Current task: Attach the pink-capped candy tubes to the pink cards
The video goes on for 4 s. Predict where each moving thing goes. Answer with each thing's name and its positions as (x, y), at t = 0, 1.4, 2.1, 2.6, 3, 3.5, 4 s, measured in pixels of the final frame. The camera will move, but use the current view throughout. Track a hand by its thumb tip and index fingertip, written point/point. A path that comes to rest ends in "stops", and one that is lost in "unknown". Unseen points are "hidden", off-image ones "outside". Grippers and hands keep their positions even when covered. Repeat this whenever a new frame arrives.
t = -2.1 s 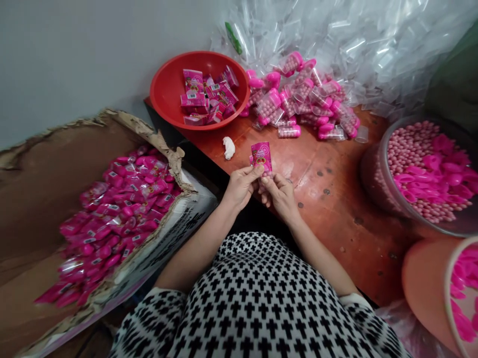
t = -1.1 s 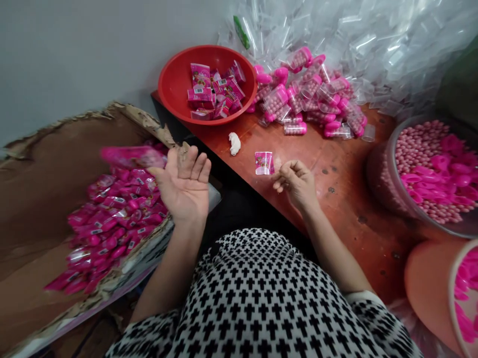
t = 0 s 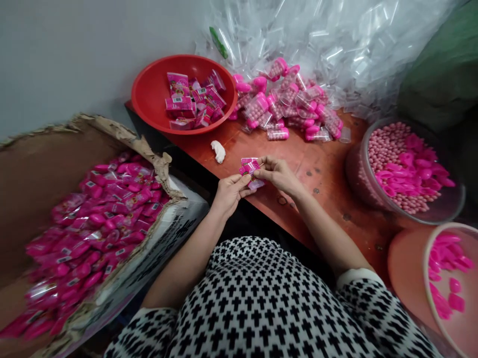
pink printed card sleeve: (250, 168) (246, 173) (245, 165) (253, 163) (244, 164) (118, 178) hidden
pink-capped candy tube: (278, 133) (258, 185) (259, 183) (259, 186) (252, 184) (133, 174) hidden
left hand: (253, 175)/(253, 177) (239, 166)/(239, 169) (259, 171)/(253, 181) (264, 176)/(261, 184) (256, 177)/(254, 182) (164, 172)/(189, 160) (251, 174)/(255, 172)
right hand: (252, 169)/(255, 166) (256, 193)/(263, 188) (255, 190)/(263, 186) (256, 187)/(263, 185) (256, 191)/(261, 180) (260, 175)/(266, 173) (263, 168)/(267, 171)

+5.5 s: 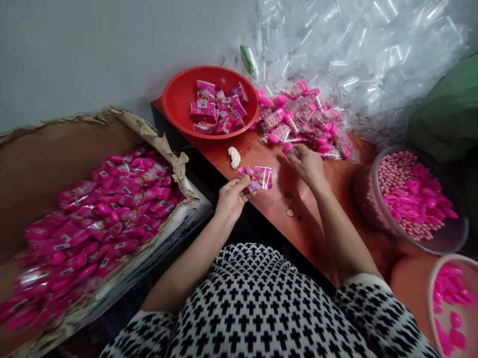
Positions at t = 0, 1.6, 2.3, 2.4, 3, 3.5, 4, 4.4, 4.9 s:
pink printed card sleeve: (249, 176) (264, 176) (269, 172) (264, 171) hidden hidden hidden hidden hidden
pink-capped candy tube: (291, 149) (275, 190) (275, 192) (272, 189) hidden hidden hidden hidden hidden
left hand: (252, 176)/(247, 183) (276, 182)/(270, 188) (280, 185)/(273, 193) (277, 184)/(271, 190) (185, 176)/(205, 168) (265, 182)/(269, 178) (254, 170)/(249, 157) (260, 176)/(258, 163) (267, 183)/(270, 176)
right hand: (289, 152)/(291, 148) (271, 199)/(273, 199) (275, 195)/(274, 192) (276, 197)/(276, 190) (282, 186)/(284, 188) (280, 182)/(282, 187) (281, 186)/(284, 191) (279, 184)/(282, 189) (270, 177)/(277, 171)

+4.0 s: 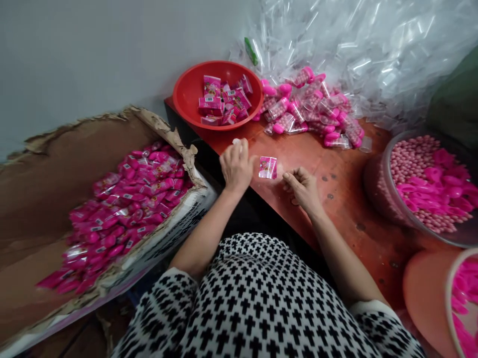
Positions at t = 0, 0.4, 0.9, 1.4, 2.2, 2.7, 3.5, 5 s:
pink printed card sleeve: (267, 167) (267, 167) (270, 164) (266, 162) (253, 162) (263, 163) (271, 155) (274, 155)
pink-capped candy tube: (283, 123) (283, 123) (283, 123) (283, 123) (290, 134) (275, 180) stops
left hand: (258, 160)/(253, 147) (264, 166)/(261, 153) (270, 172)/(274, 166) (269, 169)/(270, 174) (251, 159)/(250, 161) (262, 157)/(262, 164) (281, 165)/(273, 178) (287, 167)/(284, 174)
right hand: (283, 173)/(287, 179) (281, 172)/(285, 177) (273, 165)/(280, 160) (266, 162)/(271, 157) (283, 141)/(284, 147) (274, 180)/(272, 187) (277, 177)/(271, 182) (276, 180)/(271, 187)

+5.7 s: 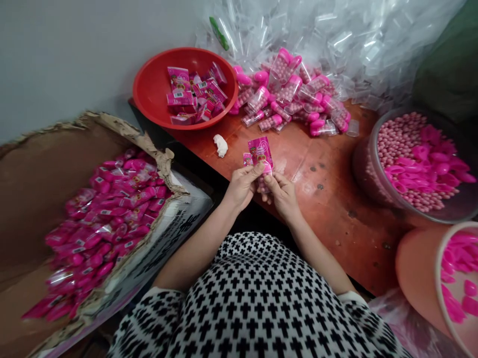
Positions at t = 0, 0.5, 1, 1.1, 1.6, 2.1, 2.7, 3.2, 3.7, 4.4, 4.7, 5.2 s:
pink printed card sleeve: (260, 152) (259, 158) (255, 162) (256, 161) (249, 156) (250, 157) (250, 157) (245, 161) (252, 164) (260, 170) (258, 164) (258, 168)
pink-capped candy tube: (264, 179) (263, 182) (258, 191) (259, 191) (258, 177) (260, 179) (260, 177) (256, 182) (263, 184) (262, 192) (263, 184) (263, 186)
left hand: (269, 165)/(268, 175) (270, 173)/(265, 186) (265, 177)/(266, 182) (267, 177)/(265, 185) (260, 166)/(255, 179) (259, 165)/(260, 174) (254, 166)/(263, 173) (259, 165)/(261, 171) (269, 172)/(267, 178) (275, 184)/(276, 187) (263, 172)/(270, 179) (268, 178)/(268, 186)
right hand: (265, 176)/(261, 183) (264, 177)/(262, 187) (262, 182)/(255, 190) (262, 181)/(257, 190) (263, 186)/(264, 182) (262, 187)/(268, 185) (265, 185)/(267, 184) (258, 193)/(263, 190) (261, 189)/(267, 189) (263, 192)/(268, 196) (265, 189)/(270, 187) (266, 186)/(272, 185)

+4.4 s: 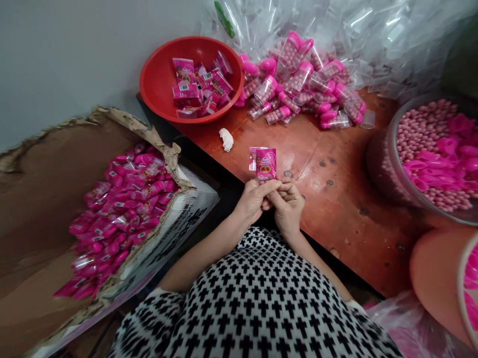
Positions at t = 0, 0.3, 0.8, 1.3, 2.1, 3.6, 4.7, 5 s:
pink printed card sleeve: (266, 164) (263, 157) (264, 162) (132, 163) hidden hidden hidden hidden
pink-capped candy tube: (267, 187) (269, 178) (268, 180) (151, 167) hidden hidden hidden hidden
pink printed card sleeve: (252, 159) (252, 159) (252, 159) (252, 159) (260, 148) (238, 151) (250, 143) (252, 141)
pink-capped candy tube: (278, 114) (278, 114) (278, 114) (278, 114) (278, 114) (277, 140) (264, 165) (265, 164)
left hand: (282, 179)/(282, 182) (269, 165)/(276, 173) (274, 172)/(273, 180) (129, 178)/(179, 151) (262, 160)/(261, 149) (236, 148)/(236, 152) (255, 143)/(256, 150) (267, 147)/(261, 161)
right hand: (268, 187)/(274, 190) (270, 183)/(276, 182) (271, 180)/(278, 179) (262, 172)/(268, 173) (263, 150)/(270, 144) (274, 144)/(282, 149) (263, 171)/(270, 171) (263, 170)/(270, 172)

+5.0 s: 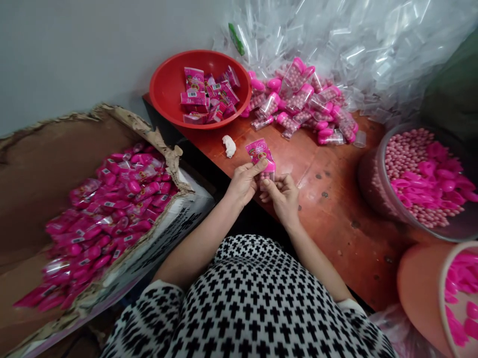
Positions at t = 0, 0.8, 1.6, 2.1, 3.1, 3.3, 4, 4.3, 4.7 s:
pink printed card sleeve: (259, 166) (259, 166) (259, 166) (261, 167) (237, 162) (236, 158) (244, 157) stops
pink-capped candy tube: hidden hidden hidden hidden hidden (289, 115) (263, 173) (270, 169) (264, 171)
left hand: (270, 158)/(263, 170) (267, 167)/(265, 172) (261, 172)/(260, 161) (263, 171)/(257, 154) (238, 155)/(237, 161) (230, 152)/(234, 155) (244, 153)/(247, 157) stops
right hand: (265, 180)/(271, 181) (267, 182)/(272, 173) (274, 170)/(277, 174) (268, 162)/(274, 154) (289, 118)/(286, 120) (288, 121)/(288, 123) (265, 173)/(262, 176) (274, 170)/(271, 174) (268, 172)/(265, 177)

